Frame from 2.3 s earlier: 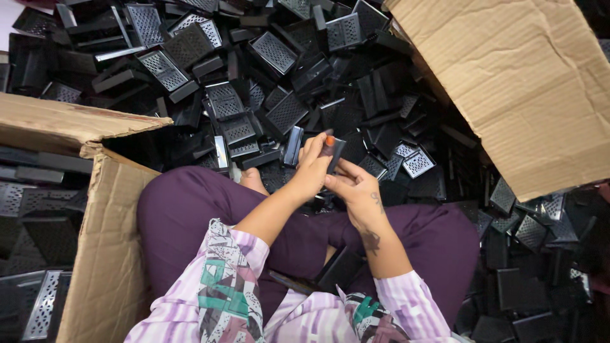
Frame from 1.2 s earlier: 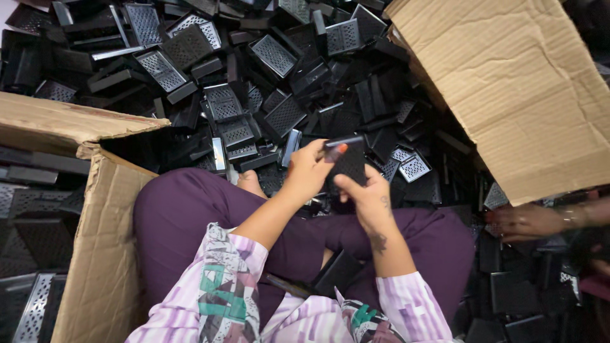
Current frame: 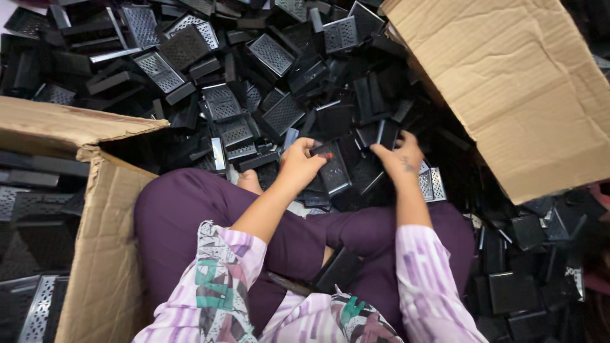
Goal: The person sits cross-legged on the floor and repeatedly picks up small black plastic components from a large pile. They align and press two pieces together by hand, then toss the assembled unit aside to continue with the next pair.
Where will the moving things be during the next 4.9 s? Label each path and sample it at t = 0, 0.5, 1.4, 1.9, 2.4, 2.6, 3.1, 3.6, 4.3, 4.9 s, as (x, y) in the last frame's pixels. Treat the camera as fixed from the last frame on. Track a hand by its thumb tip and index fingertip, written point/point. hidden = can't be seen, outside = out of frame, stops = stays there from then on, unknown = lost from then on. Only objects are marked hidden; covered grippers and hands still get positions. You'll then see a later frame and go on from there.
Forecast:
black plastic case half: (333, 168) (333, 164) (345, 165) (341, 167) hidden hidden hidden hidden hidden hidden
black plastic case half: (383, 134) (359, 161) (350, 158) (345, 159) hidden hidden hidden hidden hidden hidden
black plastic case half: hidden hidden hidden hidden (322, 183) (322, 183) (332, 183) (321, 156) (335, 153) (337, 153)
black plastic case half: hidden hidden hidden hidden (356, 180) (356, 180) (344, 179) (342, 155) (351, 150) (360, 146)
left hand: (328, 156)/(318, 148) (344, 161)/(337, 154) (349, 172)/(348, 149) (346, 173)/(342, 151) (312, 142)/(310, 131) (307, 174)/(318, 157) (324, 193)/(327, 162) (336, 166)/(320, 130) (334, 167)/(344, 141) (342, 165)/(342, 144)
right hand: (372, 144)/(399, 127) (333, 191)/(363, 151) (353, 177)/(356, 167) (351, 178)/(360, 167) (543, 98)/(574, 75) (379, 161)/(391, 153) (344, 184)/(356, 161) (345, 168)/(349, 154) (349, 170)/(362, 143) (360, 165)/(367, 147)

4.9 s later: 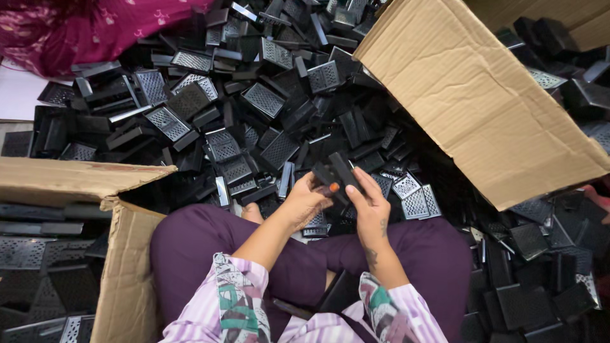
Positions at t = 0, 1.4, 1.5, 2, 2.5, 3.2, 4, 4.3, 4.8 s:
black plastic case half: hidden (320, 208) (322, 208) (328, 206) (317, 184) (323, 183) (315, 184) (314, 190) (319, 189)
black plastic case half: hidden hidden (347, 201) (348, 195) (326, 191) (330, 187) (327, 205) (323, 213) (325, 202)
left hand: (332, 191)/(331, 172) (316, 232)/(319, 215) (320, 221)/(321, 214) (329, 212)/(319, 201) (315, 170)/(309, 178) (322, 178)/(320, 158) (330, 173)/(312, 179) (322, 171)/(310, 181) (324, 171)/(319, 170)

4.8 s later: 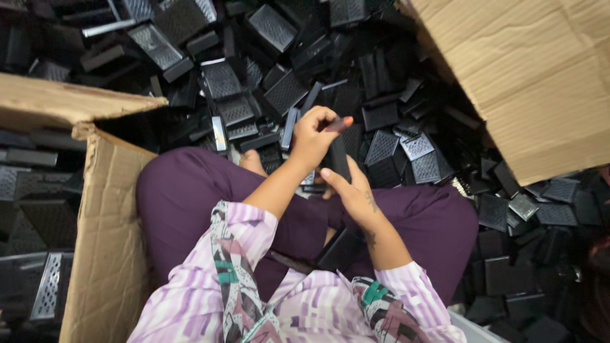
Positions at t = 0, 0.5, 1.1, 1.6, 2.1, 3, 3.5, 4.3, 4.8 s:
black phone: (339, 251) (339, 251) (339, 251) (339, 251) (339, 251) (263, 320) hidden hidden hidden
black plastic case half: (333, 145) (348, 139) (348, 133) (386, 155) hidden hidden hidden hidden hidden
black plastic case half: (338, 160) (360, 137) (357, 131) (393, 152) hidden hidden hidden hidden hidden
black plastic case half: hidden hidden hidden hidden hidden (360, 182) (293, 119) (304, 142) (323, 138)
black plastic case half: hidden hidden hidden hidden (345, 143) (345, 143) (345, 143) (311, 150) (331, 142)
left hand: (341, 124)/(335, 123) (348, 138)/(347, 126) (358, 149)/(346, 120) (367, 172)/(367, 138) (300, 276)/(298, 270) (251, 292)/(245, 264) (287, 101)/(294, 105) (304, 126)/(307, 110) (321, 146)/(327, 114)
right hand: (327, 169)/(327, 155) (362, 147)/(362, 126) (352, 155)/(363, 144) (398, 163)/(409, 150) unknown

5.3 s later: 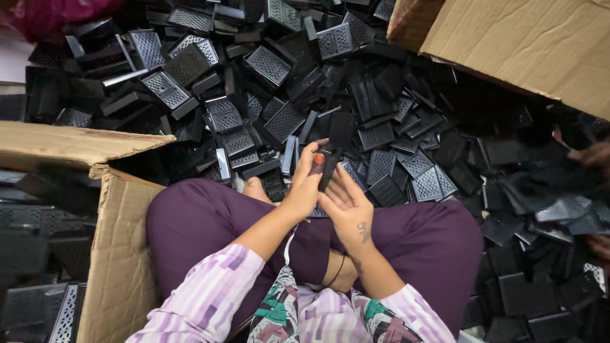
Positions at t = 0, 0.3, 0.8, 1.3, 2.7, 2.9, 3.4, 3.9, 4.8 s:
black plastic case half: (323, 164) (322, 160) (329, 164) (298, 185) hidden hidden hidden hidden hidden
black plastic case half: (330, 171) (329, 170) (335, 176) (304, 192) hidden hidden hidden hidden hidden
black plastic case half: hidden hidden hidden hidden (291, 127) (292, 126) (301, 154) (301, 148) (310, 154)
black plastic case half: hidden hidden hidden hidden hidden hidden (309, 155) (322, 151) (337, 164)
left hand: (321, 165)/(322, 142) (319, 175)/(322, 138) (330, 166)/(329, 142) (293, 152)/(297, 158) (288, 135)/(285, 139) (281, 136)/(276, 138) (314, 162)/(287, 152) (312, 147)/(309, 142) (327, 159)/(322, 150)
right hand: (321, 197)/(336, 165) (322, 196)/(339, 162) (324, 198)/(330, 169) (303, 212)/(312, 180) (360, 73)/(371, 80) (287, 161)/(290, 137) (299, 185)/(306, 165) (316, 182)/(324, 164) (320, 183)/(345, 156)

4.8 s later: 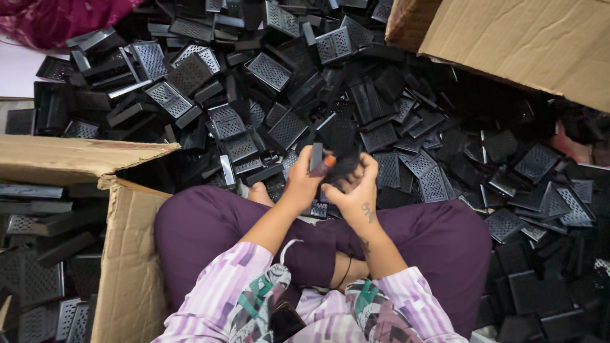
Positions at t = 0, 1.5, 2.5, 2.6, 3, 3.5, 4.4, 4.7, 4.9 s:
black plastic case half: (343, 167) (320, 164) hidden hidden hidden hidden hidden hidden hidden
black plastic case half: hidden hidden (299, 146) (294, 143) (290, 145) (310, 153) (320, 174) (319, 161) (314, 153)
black plastic case half: hidden hidden hidden hidden hidden (337, 157) (342, 183) (332, 178) (346, 175)
left hand: (332, 162)/(327, 154) (329, 168)/(324, 145) (315, 152)/(291, 132) (311, 151)/(280, 130) (309, 151)/(274, 130) (342, 177)/(311, 149) (319, 162)/(309, 161) (318, 159)/(321, 156) (325, 159)/(305, 143)
right hand: (326, 187)/(350, 159) (317, 199)/(321, 170) unknown

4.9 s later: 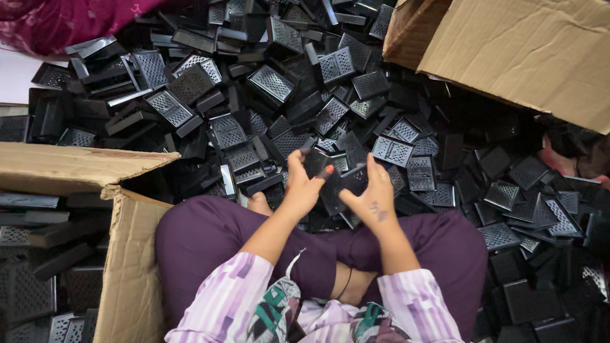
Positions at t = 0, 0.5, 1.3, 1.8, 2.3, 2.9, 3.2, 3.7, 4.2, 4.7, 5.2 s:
black plastic case half: (317, 163) (331, 169) (324, 173) (318, 166) (321, 167) (328, 167) (341, 167) (369, 147) hidden hidden hidden
black plastic case half: (351, 185) (341, 177) (332, 175) (345, 170) (333, 177) (337, 174) (347, 174) (377, 151) hidden hidden hidden
black plastic case half: hidden hidden hidden hidden hidden hidden hidden (325, 169) (315, 167) (316, 171) (331, 202)
black plastic case half: hidden hidden hidden hidden hidden hidden hidden hidden hidden (353, 181) (379, 181)
left hand: (329, 169)/(309, 153) (328, 188)/(332, 143) (323, 173)/(326, 156) (318, 158)/(313, 151) (321, 162)/(320, 153) (342, 176)/(328, 151) (337, 174)/(334, 157) (326, 179)/(322, 161) (316, 171)/(310, 159) (321, 175)/(313, 166) (332, 219)/(326, 195)
right hand: (342, 193)/(367, 154) (344, 199)/(350, 158) (327, 197)/(350, 159) (334, 188)/(368, 148) (322, 204)/(326, 177) (332, 196)/(345, 166) (357, 178)/(360, 157) (392, 162)/(402, 144) (529, 12)/outside (346, 194)/(353, 184) (377, 182)/(385, 177)

